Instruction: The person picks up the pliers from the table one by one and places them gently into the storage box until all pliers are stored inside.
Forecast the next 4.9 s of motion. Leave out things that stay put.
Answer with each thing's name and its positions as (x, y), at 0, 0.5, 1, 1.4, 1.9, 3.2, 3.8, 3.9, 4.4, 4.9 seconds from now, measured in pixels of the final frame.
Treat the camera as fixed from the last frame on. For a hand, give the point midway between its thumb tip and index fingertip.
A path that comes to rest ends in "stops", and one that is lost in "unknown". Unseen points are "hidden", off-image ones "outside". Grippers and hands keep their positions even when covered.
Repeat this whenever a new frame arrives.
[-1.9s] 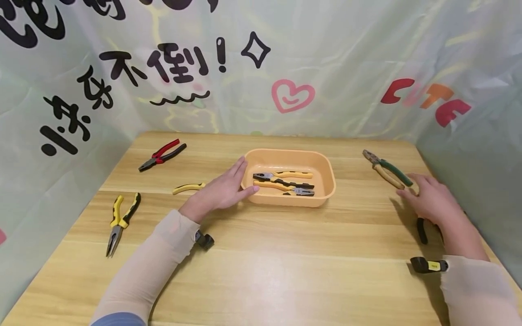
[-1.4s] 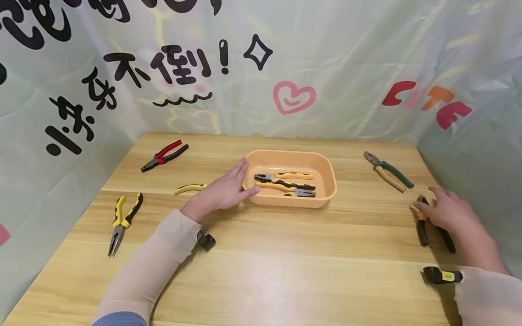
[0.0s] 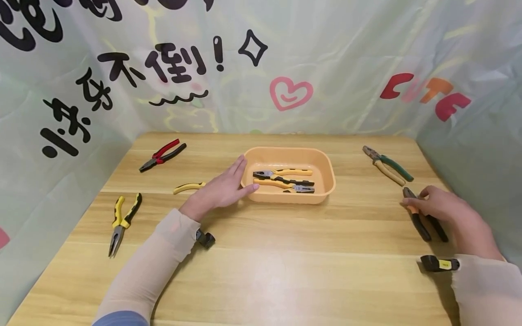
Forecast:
orange and black pliers: (420, 213) (416, 208) (407, 199) (403, 194) (398, 191) (388, 186) (381, 184) (381, 185) (377, 183) (361, 176)
right hand: (421, 200) (417, 207) (413, 200) (407, 198) (399, 193) (392, 188) (386, 187) (385, 188) (382, 187) (367, 179)

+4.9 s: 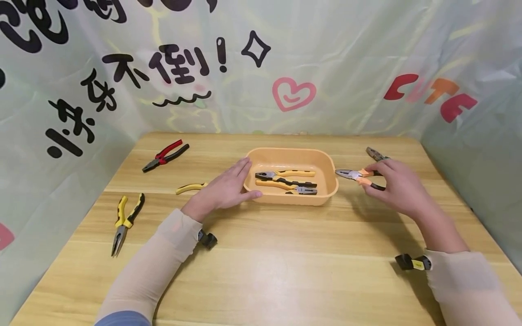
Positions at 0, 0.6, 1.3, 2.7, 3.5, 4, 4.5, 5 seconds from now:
orange and black pliers: (365, 177) (340, 174) (318, 170) (285, 167) (281, 170) (283, 170) (288, 169) (289, 169)
right hand: (370, 181) (345, 176) (321, 171) (287, 168) (284, 173) (287, 174) (293, 170) (299, 169)

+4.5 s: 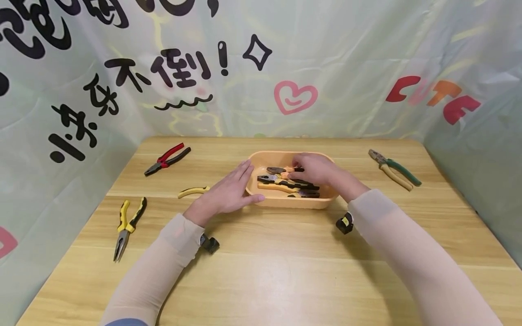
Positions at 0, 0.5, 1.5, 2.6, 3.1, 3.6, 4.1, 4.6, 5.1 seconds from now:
right hand: (295, 173) (301, 172) (323, 173) (337, 174) (348, 170) (360, 168) (370, 166) (382, 166) unknown

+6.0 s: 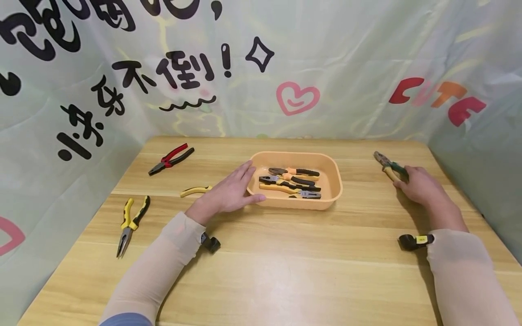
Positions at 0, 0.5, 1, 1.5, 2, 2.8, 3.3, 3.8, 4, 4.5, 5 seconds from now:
green and tan pliers: (396, 170) (397, 174) (397, 174) (397, 175) (397, 175) (394, 177) (388, 176) (384, 175) (382, 173) (378, 170) (375, 166)
right hand: (408, 173) (411, 180) (407, 174) (406, 176) (406, 177) (402, 180) (396, 179) (391, 177) (390, 176) (386, 173) (382, 169)

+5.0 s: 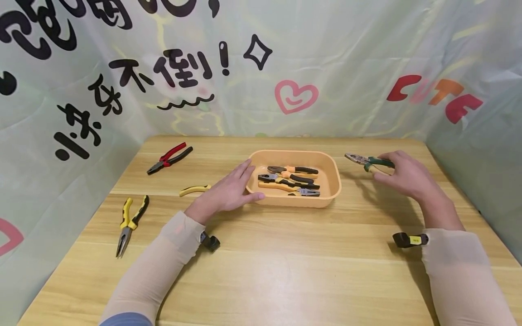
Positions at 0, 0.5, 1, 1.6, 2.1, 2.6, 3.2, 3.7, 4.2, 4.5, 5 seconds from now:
green and tan pliers: (374, 164) (367, 163) (357, 165) (344, 170) (331, 175) (318, 176) (302, 177) (296, 180) (292, 182) stops
right hand: (380, 167) (375, 166) (366, 169) (351, 174) (339, 178) (326, 179) (309, 180) (300, 181) (295, 184) stops

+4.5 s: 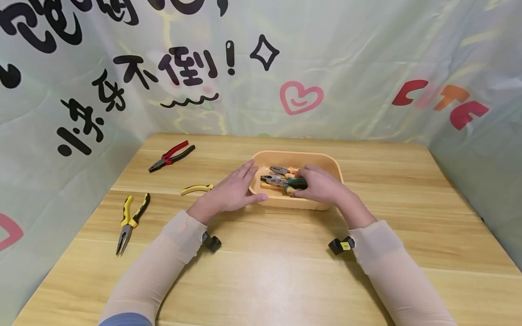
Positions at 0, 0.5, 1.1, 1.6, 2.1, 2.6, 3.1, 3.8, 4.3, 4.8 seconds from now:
right hand: (298, 187) (298, 188) (299, 186) (303, 183) (310, 182) (318, 182) (329, 182) (338, 183) (339, 183) unknown

